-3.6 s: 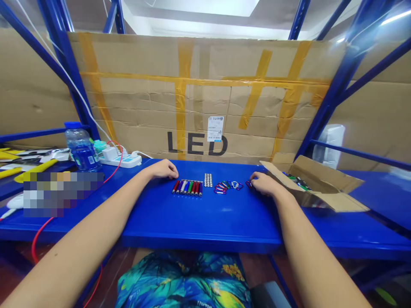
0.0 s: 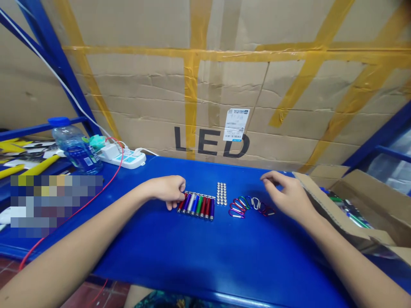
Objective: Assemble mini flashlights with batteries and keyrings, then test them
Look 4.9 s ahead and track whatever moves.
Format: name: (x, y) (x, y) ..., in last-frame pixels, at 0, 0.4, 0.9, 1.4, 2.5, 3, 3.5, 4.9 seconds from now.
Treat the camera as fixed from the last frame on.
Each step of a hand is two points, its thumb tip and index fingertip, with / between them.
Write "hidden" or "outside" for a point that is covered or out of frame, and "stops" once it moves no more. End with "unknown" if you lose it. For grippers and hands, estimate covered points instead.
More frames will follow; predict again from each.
left hand: (183, 200)/(182, 195) (181, 193)/(181, 191) (180, 180)/(175, 184) (180, 182)/(174, 187) (184, 182)/(176, 188) (187, 171)/(179, 179) (214, 194)/(217, 195) (317, 257)/(305, 244)
right hand: (265, 181)/(261, 182) (264, 182)/(260, 183) (265, 185)/(260, 186) (259, 176)/(253, 177) (262, 182)/(255, 183) (259, 184)/(252, 185) (241, 196)/(234, 197) (235, 211)/(229, 201)

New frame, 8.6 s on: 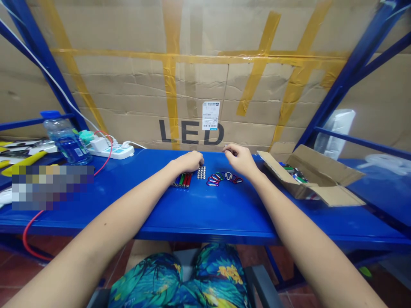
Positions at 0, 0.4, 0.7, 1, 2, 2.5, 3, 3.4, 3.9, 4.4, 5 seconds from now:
blue mini flashlight body: (227, 150) (225, 150) (224, 149) (220, 153) (214, 157) stops
silver button battery: hidden (189, 163) (189, 163) (189, 163) (189, 163) (189, 163) (189, 163) hidden hidden hidden (206, 151)
silver button battery: hidden (181, 162) hidden hidden (211, 155) hidden hidden hidden hidden hidden hidden
left hand: (194, 164)/(203, 166) (178, 158)/(188, 160) (181, 164)/(183, 164) (179, 166)/(180, 166) (207, 157)/(212, 156) (186, 163)/(188, 163) (184, 163)/(183, 163) (209, 158)/(207, 158) (213, 161)/(214, 164) (188, 161)/(193, 160) (206, 152)/(207, 152)
right hand: (227, 152)/(222, 154) (225, 153)/(222, 155) (225, 153)/(219, 145) (220, 158)/(216, 155) (216, 163)/(214, 160) (216, 163)/(212, 163) stops

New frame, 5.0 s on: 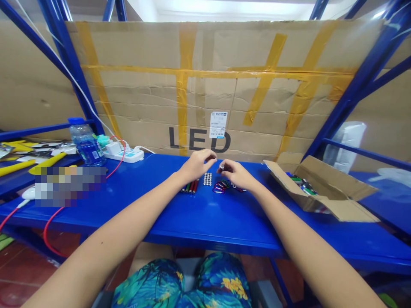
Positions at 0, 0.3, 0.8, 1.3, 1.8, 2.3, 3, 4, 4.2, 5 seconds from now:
blue mini flashlight body: (222, 168) (222, 167) (208, 158) (194, 150) (207, 157) stops
silver flashlight end cap: (198, 176) (198, 176) (198, 176) (206, 167) (214, 156) stops
left hand: (214, 160)/(216, 160) (221, 168)/(223, 170) (208, 152)/(209, 152) (198, 150)/(198, 147) (212, 159)/(212, 159) (211, 159)/(211, 162) (209, 158)/(211, 163) (209, 162)/(210, 162) (210, 157)/(211, 162) (211, 159)/(211, 161)
right hand: (223, 174)/(221, 171) (222, 174)/(220, 170) (212, 166)/(206, 162) (202, 172)/(199, 176) (217, 155)/(216, 157) (212, 158)/(215, 160) stops

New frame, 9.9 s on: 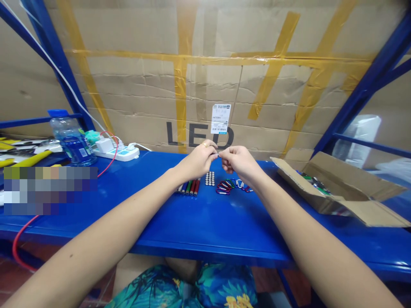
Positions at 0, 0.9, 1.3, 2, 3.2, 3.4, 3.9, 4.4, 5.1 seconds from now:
blue mini flashlight body: (215, 153) (212, 156) (206, 152) (198, 147) (210, 156) (211, 157) (212, 156) (209, 154) (205, 151)
silver flashlight end cap: (218, 154) (215, 156) (209, 151) hidden (216, 156) (216, 156) (216, 156) (215, 155) (214, 152)
purple carabiner keyring: (222, 192) (222, 192) (222, 192) (219, 191) (222, 157) (221, 156) (220, 155) (218, 152) (222, 155)
left hand: (215, 155)/(218, 158) (214, 159)/(213, 157) (208, 154)/(208, 152) (199, 147)/(201, 149) (214, 159)/(214, 161) (213, 160)/(214, 161) (216, 159)/(215, 157) (213, 159)/(211, 157) (207, 154)/(209, 149)
right hand: (216, 154)/(226, 160) (216, 157)/(219, 159) (222, 156)/(222, 158) (223, 193)/(223, 194) (220, 154)/(228, 156) (219, 157)/(225, 157) (223, 156)/(225, 159) (220, 156)/(220, 160) (220, 155)/(224, 156)

